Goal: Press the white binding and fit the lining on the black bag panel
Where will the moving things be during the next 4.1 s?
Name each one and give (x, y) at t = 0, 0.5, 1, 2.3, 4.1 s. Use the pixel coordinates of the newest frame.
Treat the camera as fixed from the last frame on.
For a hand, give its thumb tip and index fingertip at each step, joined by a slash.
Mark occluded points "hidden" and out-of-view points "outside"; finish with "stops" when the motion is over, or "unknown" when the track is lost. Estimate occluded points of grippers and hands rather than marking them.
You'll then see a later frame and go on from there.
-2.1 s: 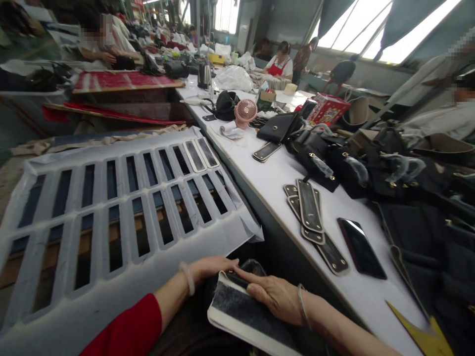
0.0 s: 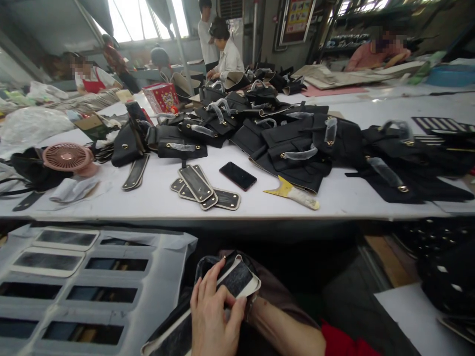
black bag panel with white binding: (204, 309) (210, 299) (206, 314) (202, 323) (196, 326)
left hand: (235, 296)/(235, 311) (235, 293)/(233, 306) (235, 295)/(235, 305) (208, 338)/(214, 336) unknown

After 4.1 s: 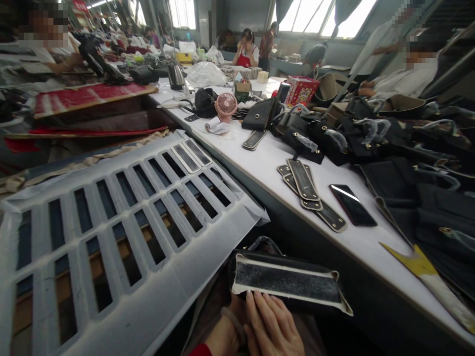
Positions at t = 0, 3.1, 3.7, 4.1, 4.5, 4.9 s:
black bag panel with white binding: (286, 282) (323, 276) (309, 279) stops
yellow notched scraper tool: (430, 277) (422, 269) (438, 341) (353, 344) (350, 338) (340, 333)
right hand: (255, 321)/(247, 301) (436, 278)/(438, 280) (456, 343)/(431, 330) (371, 338)/(373, 351) (367, 331)/(371, 345) (357, 325)/(351, 334)

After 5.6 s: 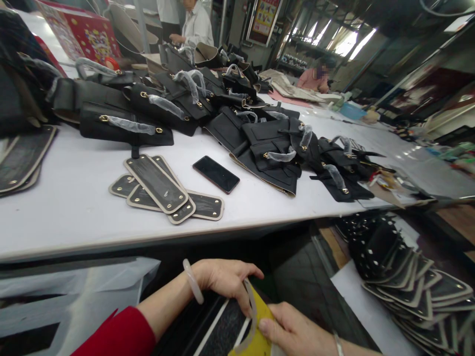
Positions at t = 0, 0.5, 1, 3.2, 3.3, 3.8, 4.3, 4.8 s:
black bag panel with white binding: (219, 330) (202, 345) outside outside outside outside (224, 352) (234, 352)
yellow notched scraper tool: (258, 331) (237, 333) (291, 329) hidden (228, 254) (256, 287) (246, 272) (249, 276)
left hand: (254, 330)/(265, 279) (249, 294)/(249, 264) (236, 305)/(238, 290) (233, 300)/(239, 309) (233, 300)/(238, 317) (228, 299)/(218, 270) (228, 297)/(228, 269) (231, 297)/(237, 281)
right hand: (255, 324)/(261, 343) (238, 324)/(236, 352) (280, 330)/(267, 348) unknown

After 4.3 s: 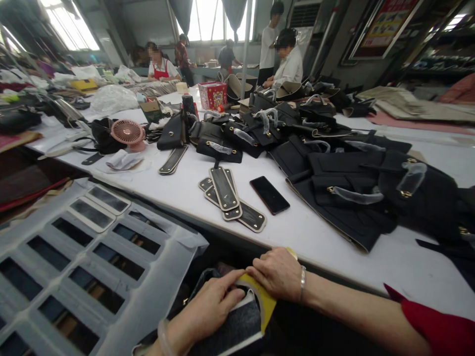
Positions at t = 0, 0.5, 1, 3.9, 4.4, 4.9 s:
black bag panel with white binding: (229, 326) (235, 332) (233, 338) (175, 354) (171, 355) (166, 355)
yellow notched scraper tool: (267, 289) (269, 294) (271, 303) (173, 315) (145, 324) (142, 328)
left hand: (244, 291)/(251, 273) (246, 292)/(255, 287) (247, 295)/(256, 294) (172, 308)/(176, 300) unknown
right hand: (249, 268)/(261, 275) (247, 271)/(260, 277) (250, 277)/(262, 285) (156, 306)/(169, 311) (123, 329)/(143, 321) (117, 339)/(138, 322)

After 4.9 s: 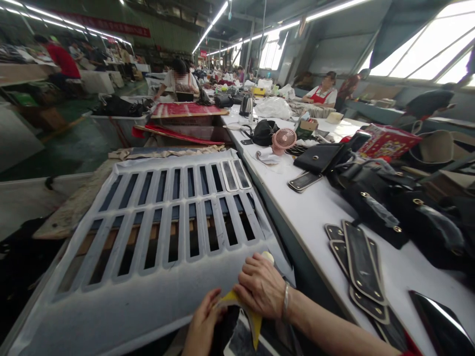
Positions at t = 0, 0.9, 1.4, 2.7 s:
black bag panel with white binding: (241, 340) (254, 349) (252, 348) outside
yellow notched scraper tool: (251, 302) (255, 302) (260, 310) (259, 292)
left hand: (219, 293)/(220, 288) (240, 312)/(245, 313) (242, 318)/(246, 330) (240, 316)/(252, 316)
right hand: (236, 287)/(247, 291) (235, 293)/(246, 291) (240, 297)/(250, 301) (245, 311)/(242, 297)

